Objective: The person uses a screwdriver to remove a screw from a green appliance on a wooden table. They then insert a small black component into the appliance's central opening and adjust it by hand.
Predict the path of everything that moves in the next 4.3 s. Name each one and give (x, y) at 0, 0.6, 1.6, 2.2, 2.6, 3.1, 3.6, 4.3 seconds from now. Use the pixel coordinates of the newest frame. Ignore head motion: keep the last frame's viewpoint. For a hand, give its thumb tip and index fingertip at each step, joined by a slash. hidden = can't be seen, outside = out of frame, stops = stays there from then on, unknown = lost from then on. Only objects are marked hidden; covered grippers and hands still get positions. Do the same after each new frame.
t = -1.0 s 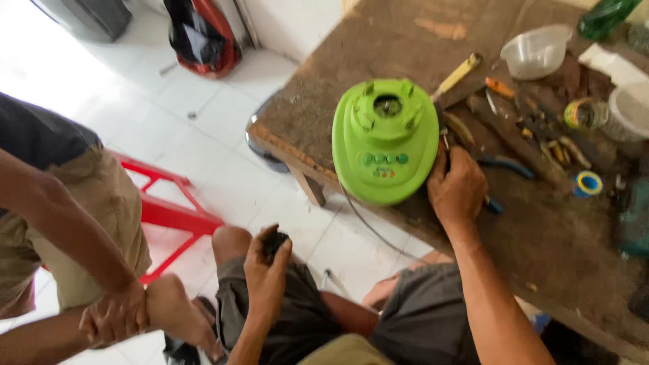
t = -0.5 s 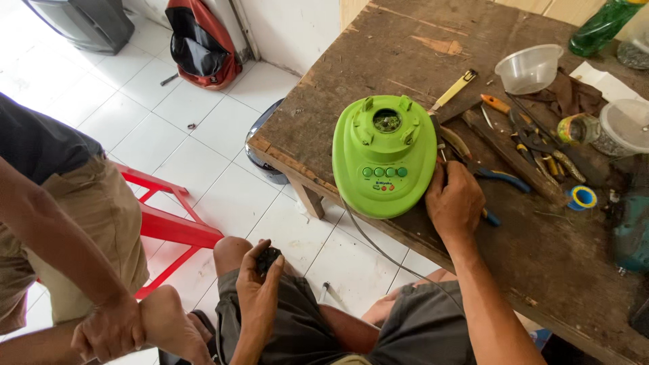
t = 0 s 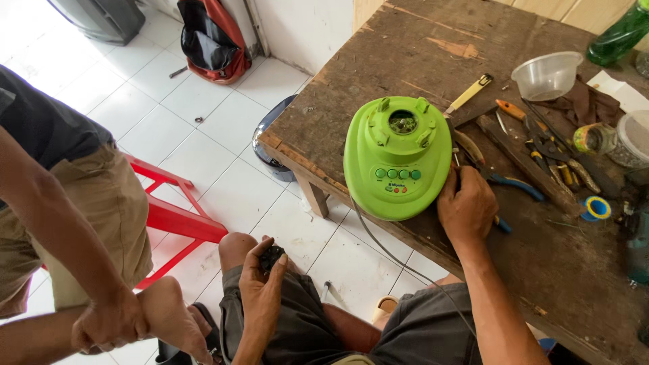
small black round coupler: (270, 258) (271, 251) (277, 251) (277, 259) (283, 252) (301, 239) (335, 187) (389, 105)
left hand: (282, 258)/(272, 241) (283, 251)/(273, 234) (289, 250)/(279, 233) (290, 258)/(278, 240) (295, 253)/(284, 235) (314, 242)/(304, 222) (357, 200)/(337, 169) (400, 121)/(398, 82)
right hand: (451, 169)/(454, 186) (452, 167)/(458, 186) (450, 166)/(457, 189) (449, 168)/(455, 187) (449, 166)/(455, 187) (449, 168)/(452, 186) (452, 181)/(454, 184) (468, 142)/(468, 130)

